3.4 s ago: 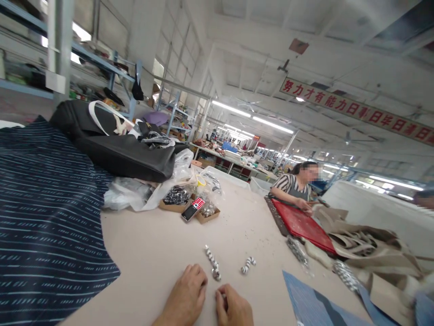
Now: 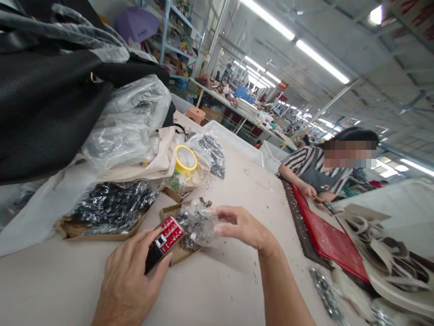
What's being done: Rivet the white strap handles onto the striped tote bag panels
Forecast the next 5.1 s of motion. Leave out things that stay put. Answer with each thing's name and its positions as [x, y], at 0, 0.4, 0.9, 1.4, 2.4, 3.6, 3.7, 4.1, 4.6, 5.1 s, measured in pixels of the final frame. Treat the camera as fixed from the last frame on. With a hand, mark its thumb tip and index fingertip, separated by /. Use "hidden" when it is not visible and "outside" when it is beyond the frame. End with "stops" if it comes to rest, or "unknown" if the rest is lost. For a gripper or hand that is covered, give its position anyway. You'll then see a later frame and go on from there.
red and black mobile phone: [161, 243] [164, 251] [167, 260] [165, 261] [147, 267] stops
small clear bag of silver washers: hidden hidden hidden hidden hidden [99, 234] [104, 233] [116, 221] [97, 268] [130, 259]
clear bag of metal rivet caps: [198, 226] [203, 234] stops
clear bag of dark rivets: [190, 206] [190, 206] [188, 201] [178, 204] stops
left hand: [166, 251]/[160, 229] [166, 254]/[162, 237] [166, 249]/[170, 236] [163, 250]/[170, 235] [135, 257]/[148, 246] [140, 256]/[155, 243] [141, 255]/[156, 241] [148, 252]/[161, 242] [151, 246]/[146, 233] [141, 240]/[144, 229]
right hand: [214, 220]/[209, 215] [183, 188]/[189, 176] [195, 178]/[197, 184] [200, 181]/[193, 172] [111, 230]/[117, 233] [107, 233]/[105, 236] [113, 232]/[103, 235] [127, 219]/[125, 215] [131, 256]/[106, 258] [115, 198]/[134, 191]

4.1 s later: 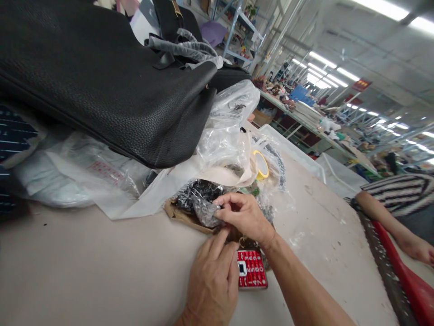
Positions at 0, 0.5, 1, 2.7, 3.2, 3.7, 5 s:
small clear bag of silver washers: [206, 212] [208, 256] [215, 251] [196, 241] [195, 240] [195, 239] [215, 253]
cream fabric strip: [231, 173] [231, 173] [231, 173] [207, 172] [197, 178] [190, 162] [219, 180]
left hand: [229, 251]/[238, 245] [232, 246]/[225, 230] [224, 237]/[224, 226] [211, 226]/[210, 214] unknown
right hand: [216, 213]/[211, 208] [231, 255]/[215, 249] [204, 190]/[213, 186] [228, 180]/[226, 176] [225, 174]/[220, 175] [217, 156]/[212, 157] unknown

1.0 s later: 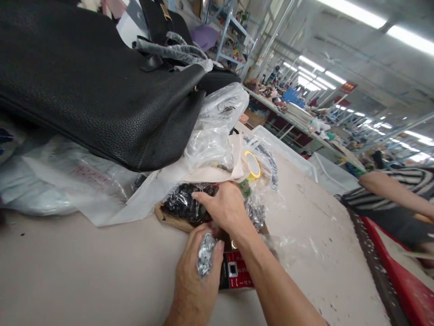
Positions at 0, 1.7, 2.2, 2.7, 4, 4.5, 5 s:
small clear bag of silver washers: [206, 254] [186, 245] [186, 243] [186, 242] [205, 255] hidden hidden
cream fabric strip: [220, 171] [199, 173] [188, 180] [180, 164] [211, 181] stops
left hand: [216, 239]/[215, 228] [201, 228]/[201, 216] unknown
right hand: [195, 192]/[205, 188] [219, 181]/[217, 177] [216, 175]/[211, 176] [207, 157]/[202, 159] unknown

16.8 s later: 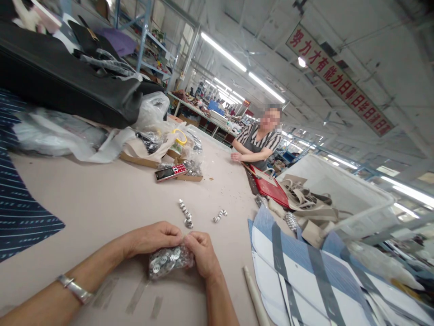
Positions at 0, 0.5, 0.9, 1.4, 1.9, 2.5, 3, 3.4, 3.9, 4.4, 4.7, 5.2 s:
small clear bag of silver washers: [170, 261] [170, 258] [177, 248] [173, 240] [189, 251] [196, 260] stops
left hand: [187, 243]/[175, 253] [191, 242]/[187, 251] [192, 230]/[182, 241] [185, 219]/[177, 230] [200, 232]/[199, 239] [198, 245]/[201, 247] [198, 244]/[197, 245] stops
right hand: [184, 234]/[188, 253] [186, 230]/[188, 251] [197, 221]/[192, 241] [193, 224]/[184, 227] [194, 233]/[195, 230] [190, 237]/[194, 235] [185, 238]/[190, 235] [184, 238]/[188, 236] [184, 237]/[189, 237] [184, 237]/[189, 238] [185, 236]/[192, 240] [186, 236]/[193, 240]

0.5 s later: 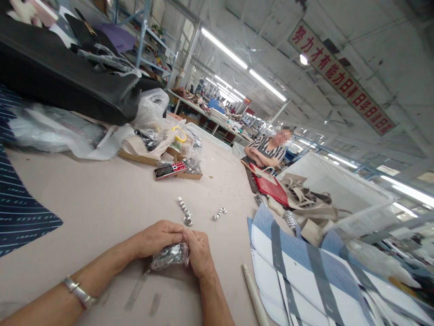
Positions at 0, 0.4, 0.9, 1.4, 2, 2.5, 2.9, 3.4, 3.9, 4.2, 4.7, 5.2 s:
small clear bag of silver washers: [170, 256] [176, 246] [172, 238] [188, 249] [195, 258] [192, 257] [191, 256] [192, 256] [191, 258] stops
left hand: [190, 240]/[186, 249] [191, 228]/[181, 239] [185, 217]/[177, 228] [199, 230]/[198, 237] [198, 243]/[200, 245] [198, 242]/[197, 243] stops
right hand: [185, 228]/[187, 249] [196, 219]/[191, 239] [192, 222]/[184, 225] [194, 231]/[195, 228] [189, 235]/[193, 233] [184, 236]/[189, 233] [183, 236]/[187, 234] [184, 235]/[188, 235] [183, 235]/[189, 236] [185, 234]/[191, 238] [185, 234]/[192, 238] [186, 237]/[193, 240]

